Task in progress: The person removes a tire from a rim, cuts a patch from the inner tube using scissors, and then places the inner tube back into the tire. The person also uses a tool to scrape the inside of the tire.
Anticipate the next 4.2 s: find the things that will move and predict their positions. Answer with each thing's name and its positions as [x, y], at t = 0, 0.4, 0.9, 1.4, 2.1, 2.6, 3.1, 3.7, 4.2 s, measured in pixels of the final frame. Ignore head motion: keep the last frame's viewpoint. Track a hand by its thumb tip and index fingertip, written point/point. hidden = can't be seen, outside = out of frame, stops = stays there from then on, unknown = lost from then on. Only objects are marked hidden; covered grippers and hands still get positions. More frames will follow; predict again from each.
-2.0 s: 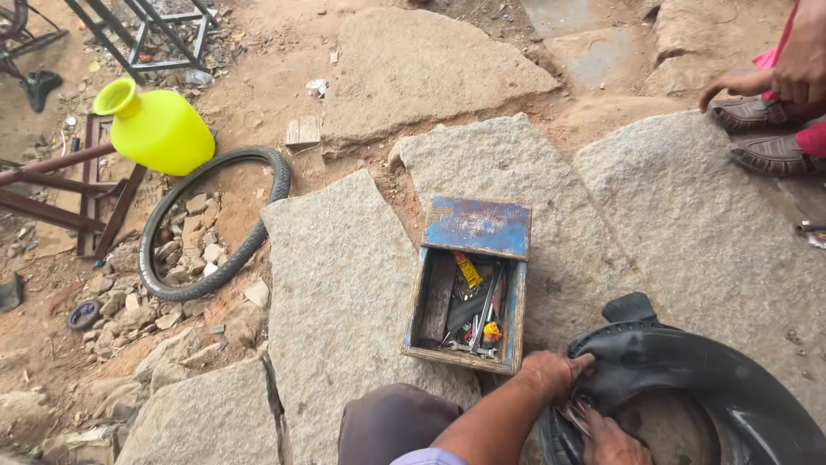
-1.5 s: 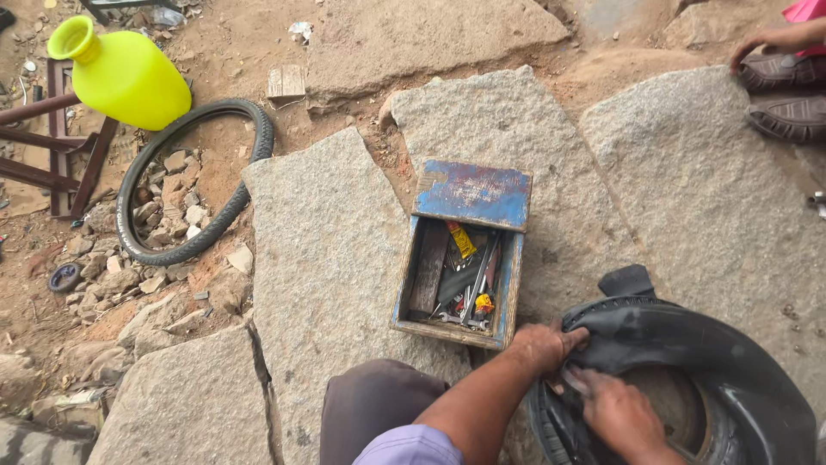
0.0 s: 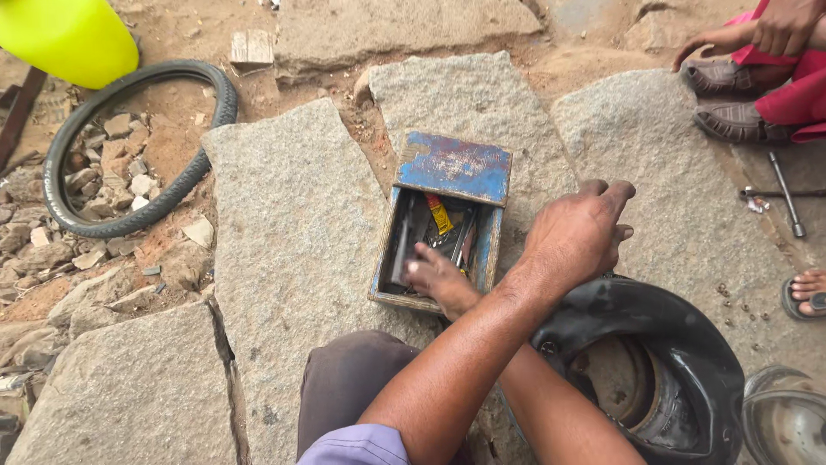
black inner tube with blue stripe: [665, 336] [675, 348] [698, 332] [681, 326] [702, 368] [695, 363] [632, 384] [586, 362] [576, 348]
metal scissors: [403, 248] [423, 213] stops
left hand: [628, 233]/[627, 195] [621, 227]/[621, 204] [682, 241]/[663, 227] [620, 184]/[606, 165] [677, 285]/[671, 208] [664, 278]/[631, 259] [597, 313]/[596, 305] [585, 353]/[568, 288] [582, 345]/[559, 269]
right hand: [413, 268]/[416, 251] [508, 347]/[509, 328] [528, 360]/[567, 342] [722, 346]/[706, 346] [809, 401]/[756, 354] [719, 403]/[716, 386] [658, 402]/[668, 382] [567, 402]/[607, 371] [556, 389]/[594, 363]

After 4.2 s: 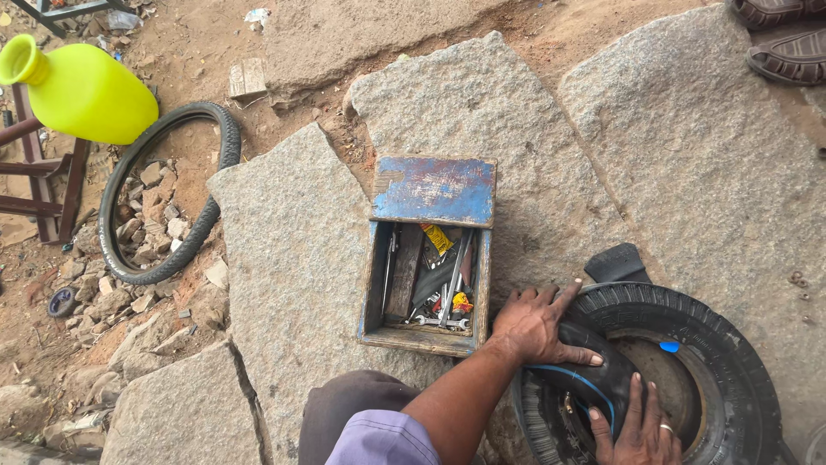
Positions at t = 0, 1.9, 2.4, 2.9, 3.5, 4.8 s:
black inner tube with blue stripe: [594, 375] [521, 281] [460, 200] [479, 223] [465, 243] [465, 243]
small worn scooter tire: [648, 385] [648, 385] [648, 385] [648, 385] [648, 385] [656, 274]
large black rubber patch: [573, 371] [573, 371] [573, 371] [607, 335] [590, 345] [590, 345]
small blue plastic piece: [669, 346] [669, 346] [669, 346] [669, 346] [690, 259] hidden
right hand: [596, 410]/[637, 378] [529, 255]/[578, 216] [618, 353]/[639, 342] [612, 366]/[628, 353] [699, 286]/[720, 291] outside/[774, 266]

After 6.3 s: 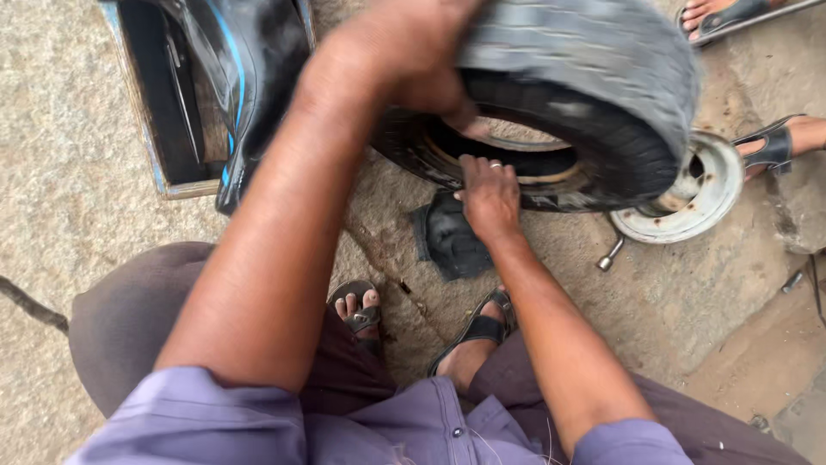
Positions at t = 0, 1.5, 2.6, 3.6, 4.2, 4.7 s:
small worn scooter tire: [536, 103] [546, 121] [640, 95] [601, 108] [606, 111] [619, 118]
right hand: [454, 197]/[463, 161] [593, 137]/[526, 124] [487, 177]/[531, 135] [480, 132]/[500, 115] [526, 147]/[546, 143] [502, 184]/[532, 166]

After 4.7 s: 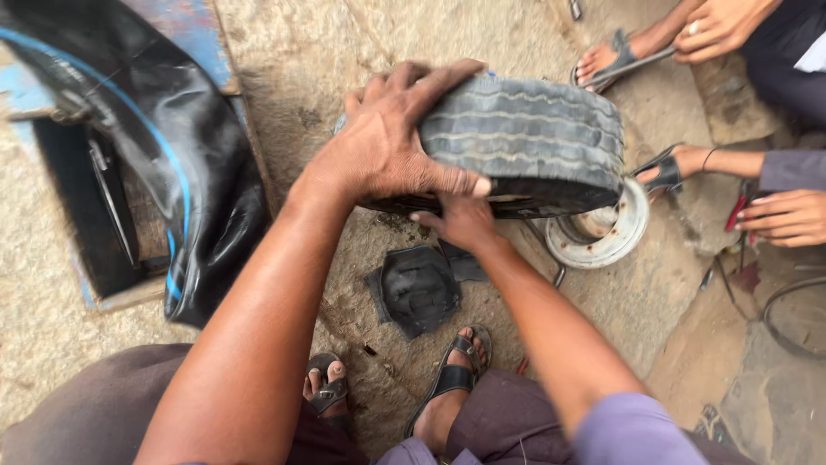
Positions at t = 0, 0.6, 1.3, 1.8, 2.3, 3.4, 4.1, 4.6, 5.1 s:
small worn scooter tire: [497, 145] [518, 160] [440, 153] [424, 128] [377, 100] [422, 126] [420, 135] [408, 140] [397, 145]
large black rubber patch: [416, 291] [416, 291] [416, 291] [416, 291] [416, 291] [416, 291] [416, 291] [410, 277] [565, 162]
left hand: [476, 202]/[471, 66] [308, 11]/[338, 10] [500, 124]/[446, 41] [448, 102]/outside [353, 79]/[303, 64] [440, 105]/[412, 1] [437, 111]/[406, 27] unknown
right hand: [418, 217]/[441, 196] [529, 229]/[515, 220] [478, 209]/[494, 189] [477, 260]/[491, 241] [448, 178]/[443, 147] [490, 224]/[495, 204] [470, 221]/[483, 208] [410, 256]/[426, 230] [509, 190]/[529, 174]

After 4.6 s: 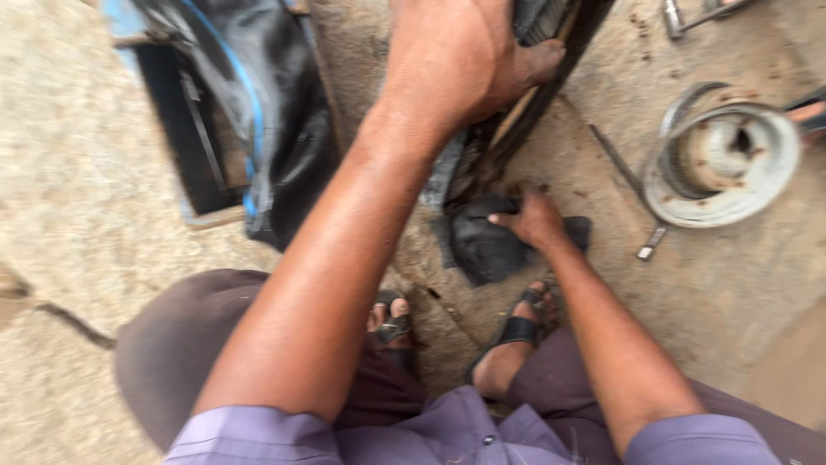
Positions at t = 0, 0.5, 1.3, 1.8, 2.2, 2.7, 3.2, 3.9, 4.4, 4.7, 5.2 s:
small worn scooter tire: [516, 85] [501, 91] [561, 97] [555, 111] [558, 113] [591, 92] [608, 116] [620, 115] stops
large black rubber patch: [484, 239] [705, 125] [501, 291] stops
right hand: [488, 217]/[509, 192] [618, 155]/[647, 138] [521, 213]/[531, 189] [475, 200]/[488, 167] [476, 179]/[486, 166] [641, 133]/[567, 101] [676, 128]/[621, 81] [700, 122]/[639, 69] [702, 119]/[643, 70] [704, 110]/[646, 63] [703, 105]/[643, 59]

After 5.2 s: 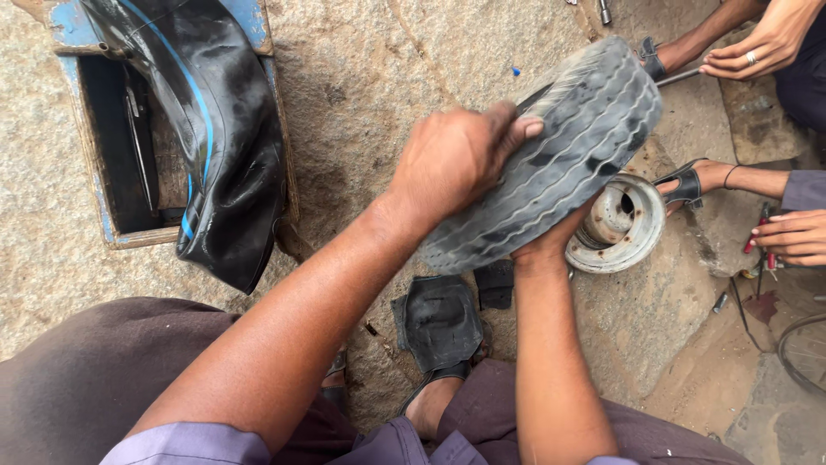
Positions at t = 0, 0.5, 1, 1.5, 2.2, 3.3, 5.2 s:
small worn scooter tire: [542, 158] [544, 155] [555, 155] [556, 154] [563, 151] [454, 141] hidden
large black rubber patch: [439, 323] [439, 323] [439, 323] [439, 323] [439, 323] [439, 323] [425, 305]
left hand: [538, 126]/[513, 125] [512, 146]/[493, 97] [505, 201]/[517, 115] [510, 199]/[518, 115] [522, 189]/[521, 111] [515, 191]/[531, 45] unknown
right hand: [603, 160]/[558, 120] [615, 159]/[571, 119] [616, 150]/[574, 113] [619, 152]/[577, 114] [624, 143]/[587, 111] [376, 256]/[387, 205] [435, 293]/[454, 269]

